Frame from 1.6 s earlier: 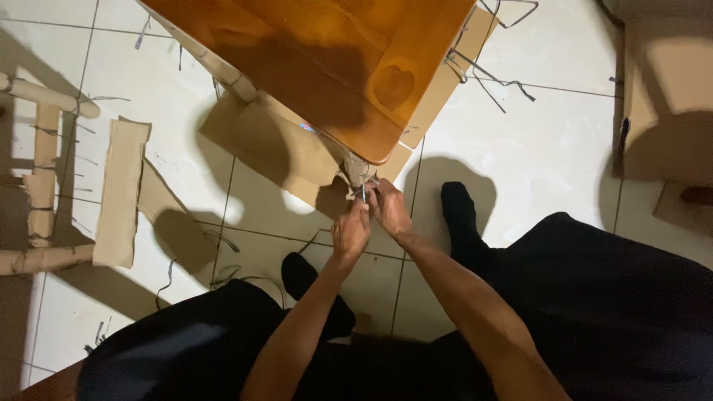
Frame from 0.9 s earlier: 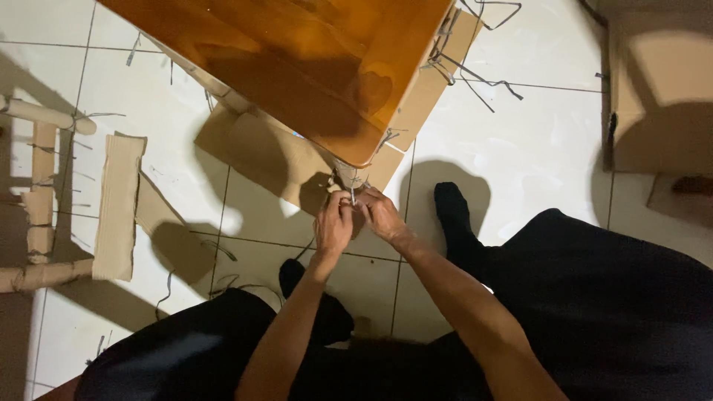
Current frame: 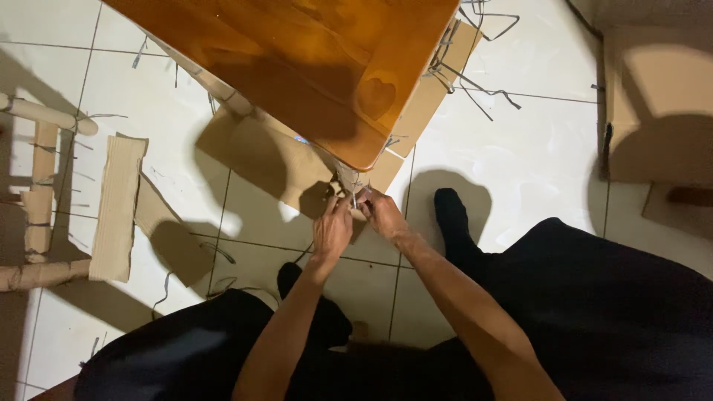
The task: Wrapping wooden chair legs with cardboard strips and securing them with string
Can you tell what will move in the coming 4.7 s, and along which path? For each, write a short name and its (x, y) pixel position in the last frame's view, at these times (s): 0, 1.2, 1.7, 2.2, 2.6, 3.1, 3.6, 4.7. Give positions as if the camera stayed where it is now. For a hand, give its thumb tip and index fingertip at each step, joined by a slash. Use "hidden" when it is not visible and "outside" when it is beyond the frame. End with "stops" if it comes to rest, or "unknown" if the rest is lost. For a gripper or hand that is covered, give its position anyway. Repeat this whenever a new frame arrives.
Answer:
left hand: (345, 213)/(351, 197) (355, 203)/(352, 204) (359, 200)/(356, 199) (344, 200)/(344, 202) (336, 203)/(338, 201) (337, 200)/(339, 202) (353, 200)/(351, 197) (355, 193)/(357, 195)
right hand: (360, 205)/(360, 203) (368, 208)/(366, 204) (363, 206)/(362, 205) (373, 201)/(370, 204) (379, 193)/(378, 196) (379, 195)/(380, 195) (375, 192)/(373, 190) (360, 199)/(356, 204)

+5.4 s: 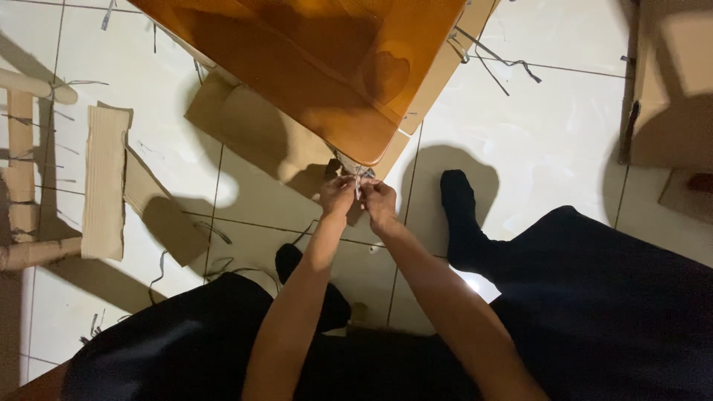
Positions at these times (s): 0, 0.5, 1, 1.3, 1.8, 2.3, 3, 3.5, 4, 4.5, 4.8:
short gray string: (359, 182) (359, 181) (356, 179) (360, 175) (358, 182) (361, 184) (360, 186) (361, 184) (359, 182) (361, 182) (362, 158)
left hand: (354, 180)/(355, 178) (357, 181)/(354, 177) (348, 180)/(349, 180) (352, 179)/(355, 179) (360, 172)/(353, 177) (360, 174)/(354, 180) (356, 184)/(353, 181) (355, 187)/(358, 181) (353, 186)/(354, 182) (352, 186)/(349, 181) (318, 215)/(308, 208)
right hand: (365, 182)/(363, 184) (365, 178)/(364, 183) (374, 184)/(368, 185) (378, 177)/(375, 178) (362, 189)/(361, 192) (367, 185)/(367, 190) (367, 185)/(363, 188) (367, 185)/(364, 189) (370, 183)/(365, 188) (373, 177)/(369, 182) (417, 179)/(414, 178)

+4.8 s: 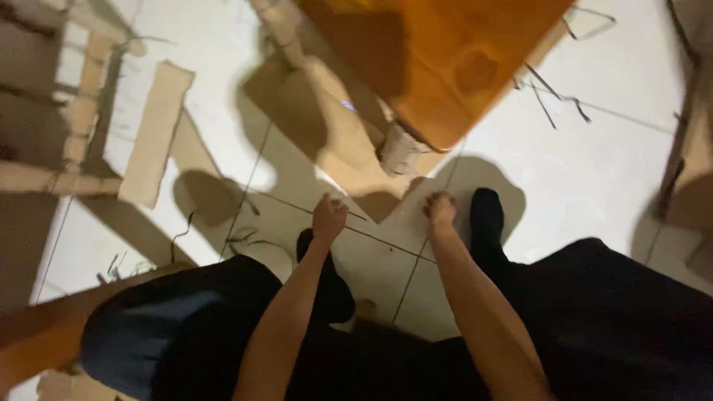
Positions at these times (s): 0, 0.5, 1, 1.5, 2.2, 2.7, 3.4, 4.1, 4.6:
varnished wooden chair: (429, 56) (422, 21) (394, 23) (444, 17) outside (443, 5) (401, 44) (392, 82) (391, 89)
left hand: (346, 206)/(337, 198) (358, 187)/(342, 176) (424, 108)/(354, 72) (365, 113)/(301, 62) (357, 78)/(297, 43) (323, 74)/(262, 37) (221, 38)/outside (194, 122)/(193, 114) (250, 199)/(226, 209)
right hand: (446, 191)/(443, 190) outside outside outside outside outside outside (531, 117)/(512, 98) (528, 131)/(529, 144)

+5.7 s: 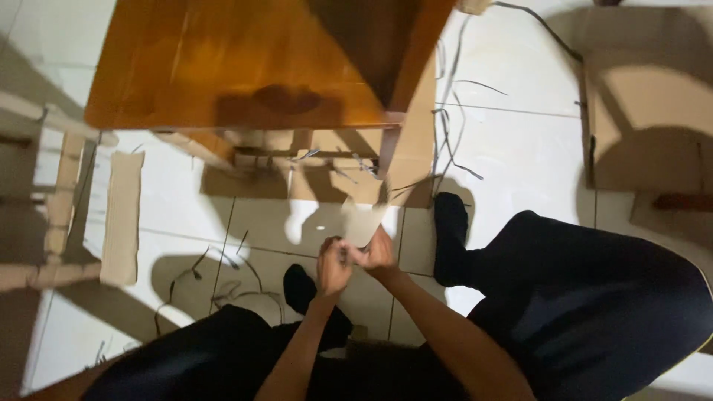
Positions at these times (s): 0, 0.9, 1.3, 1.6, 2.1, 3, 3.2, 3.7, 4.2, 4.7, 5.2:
corrugated cardboard strip: (360, 225) (353, 152) (354, 153) (358, 156) (363, 151) (367, 141) (366, 140) (358, 142) (357, 144) (352, 145) (350, 147)
left hand: (349, 251)/(345, 247) (365, 159)/(354, 164) (352, 164)/(348, 167) (354, 160)/(347, 162) (359, 152)/(349, 145) (366, 143)/(356, 137) (373, 147)/(357, 133) (386, 138)/(362, 127) (392, 139)/(379, 120) (379, 140)/(374, 122) (379, 143)/(361, 134)
right hand: (339, 236)/(367, 204) (361, 180)/(375, 145) (360, 162)/(376, 137) (359, 170)/(374, 144) (364, 171)/(374, 149) (357, 144)/(380, 101) (358, 142)/(371, 110) (353, 143)/(367, 122) (355, 162)/(365, 141) (368, 180)/(376, 160) (357, 178)/(367, 157)

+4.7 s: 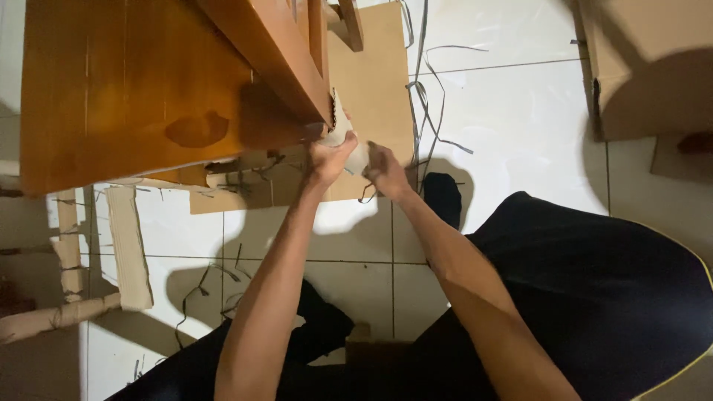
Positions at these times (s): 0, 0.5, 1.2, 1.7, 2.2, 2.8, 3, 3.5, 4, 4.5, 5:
varnished wooden chair: (189, 87) (189, 87) (189, 87) (193, 80) (173, 84) (180, 101) (178, 112) (171, 122) (185, 119) stops
corrugated cardboard strip: (343, 134) (342, 135) (349, 134) (331, 164) (317, 158) (317, 153) (313, 156) (307, 137) (293, 128) (302, 122) (286, 126)
left hand: (358, 135)/(350, 116) (360, 137)/(341, 128) (363, 142)/(355, 123) (325, 156)/(331, 158) (333, 165)/(312, 157) (321, 160)/(295, 158) (324, 162)/(297, 158) (316, 149)/(288, 139) (312, 131)/(293, 126) (326, 140)/(307, 127) (289, 142)/(269, 125)
right hand: (362, 173)/(370, 148) (349, 174)/(357, 148) (346, 169)/(357, 148) (332, 189)/(345, 165) (324, 193)/(326, 164) (335, 185)/(328, 155) (329, 93)/(315, 97) (270, 60)/(280, 79) (277, 165)/(296, 109) (271, 143)/(267, 118) (265, 147)/(276, 126)

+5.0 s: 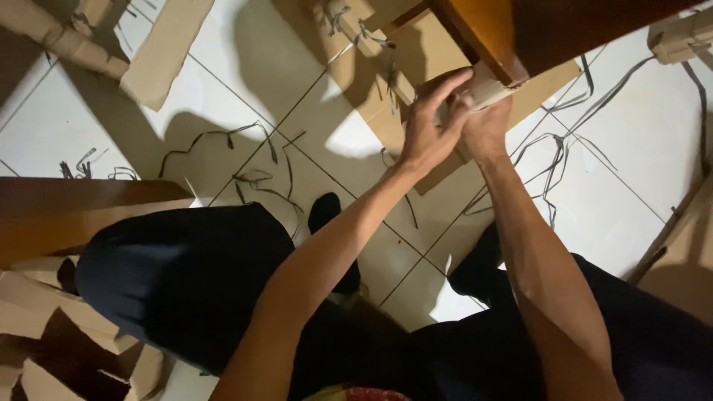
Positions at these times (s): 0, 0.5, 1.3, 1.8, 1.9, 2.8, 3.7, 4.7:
corrugated cardboard strip: (488, 91) (490, 91) (491, 90) (488, 100) (484, 100) (470, 101) (469, 110) (470, 113)
left hand: (470, 106)/(472, 73) (478, 105)/(471, 73) (470, 95)/(466, 73) (489, 115)/(476, 83) (502, 105)/(478, 85) (496, 106)/(467, 96) (423, 143)/(417, 102) (258, 123)/(258, 127)
right hand: (455, 90)/(470, 79) (462, 98)/(469, 88) (462, 94)/(482, 76) (467, 100)/(479, 80) (461, 102)/(484, 75) (450, 100)/(489, 75) (435, 120)/(452, 112) (437, 116)/(440, 137)

